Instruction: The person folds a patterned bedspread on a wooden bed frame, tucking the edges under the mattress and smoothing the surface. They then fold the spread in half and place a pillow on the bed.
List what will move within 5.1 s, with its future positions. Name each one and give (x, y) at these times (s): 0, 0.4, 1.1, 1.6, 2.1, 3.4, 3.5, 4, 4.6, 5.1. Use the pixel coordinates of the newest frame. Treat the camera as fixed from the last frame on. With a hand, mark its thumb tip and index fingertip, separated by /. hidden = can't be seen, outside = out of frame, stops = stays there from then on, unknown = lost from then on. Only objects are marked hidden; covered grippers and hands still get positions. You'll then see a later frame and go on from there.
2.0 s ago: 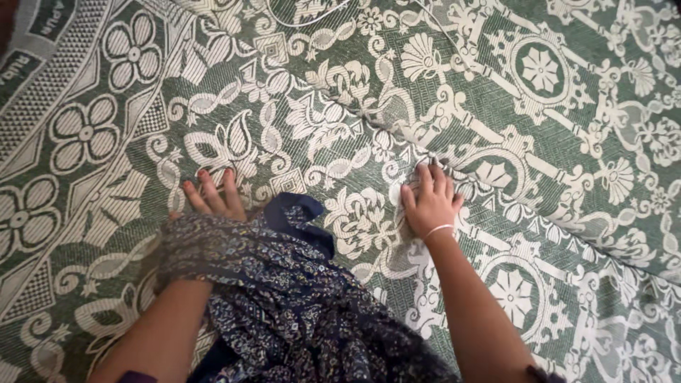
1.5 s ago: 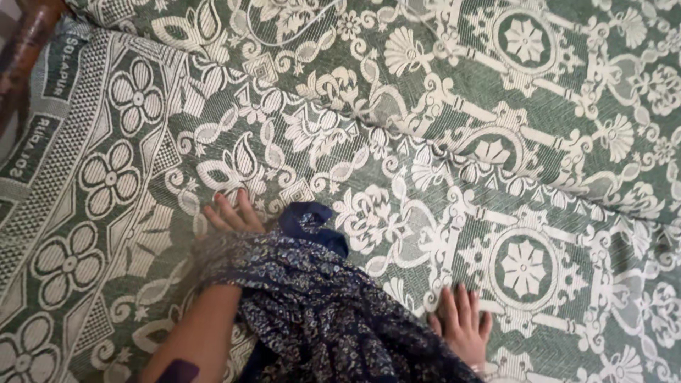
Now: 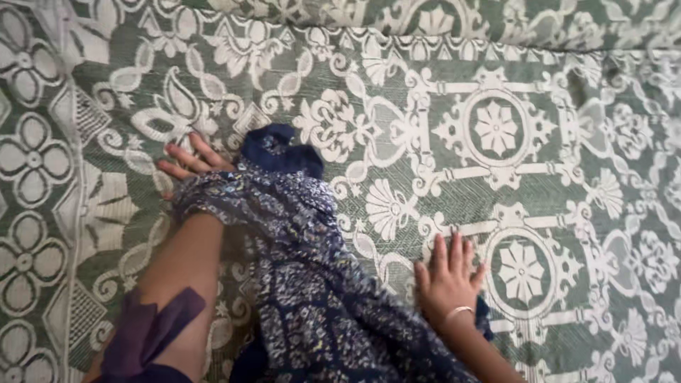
left hand: (229, 156)/(194, 136) (225, 153)/(188, 132) (200, 178)/(155, 154) outside unknown
right hand: (419, 260)/(441, 233) (418, 260)/(439, 233) (415, 241)/(439, 217) (401, 228)/(421, 205) (408, 354)/(399, 322) unknown

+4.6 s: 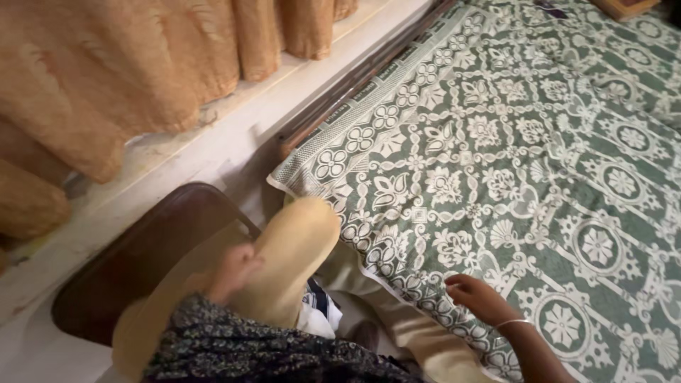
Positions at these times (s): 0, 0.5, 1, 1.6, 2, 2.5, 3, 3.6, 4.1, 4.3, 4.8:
beige bolster pillow: (239, 285) (408, 179) (561, 176) (468, 135) (466, 128) (466, 126) (457, 141) (467, 93) (435, 58) (435, 58) (428, 54)
left hand: (261, 259)/(249, 266) (425, 137)/(406, 140) (565, 112)/(548, 116) (470, 100)/(465, 102) (454, 101)/(447, 105) (443, 92)/(437, 102) (442, 115)/(428, 125) (492, 34)/(486, 45) outside/(354, 2) (372, 56)/(367, 67) (403, 60)/(382, 53)
right hand: (450, 290)/(447, 285) (511, 312)/(503, 305) (595, 303)/(583, 301) (565, 229)/(559, 233) (554, 193)/(550, 199) (546, 184)/(543, 190) (544, 182)/(540, 188) (526, 172)/(517, 180) (510, 131)/(504, 140) (497, 98)/(489, 109) (463, 42)/(469, 61)

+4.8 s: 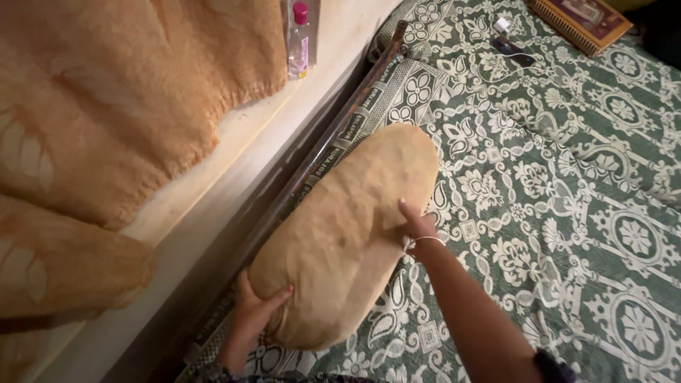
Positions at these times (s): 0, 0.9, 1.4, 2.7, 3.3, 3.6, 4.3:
beige bolster pillow: (343, 234) (369, 95) (353, 107) (357, 117) (350, 120) stops
left hand: (289, 289)/(253, 263) (317, 159)/(287, 147) (321, 148)/(294, 129) (366, 198)/(357, 162) (345, 324)/(319, 277) outside outside
right hand: (401, 205)/(415, 218) (426, 83)/(433, 73) (376, 213)/(373, 213) (480, 375)/(480, 375) outside outside outside

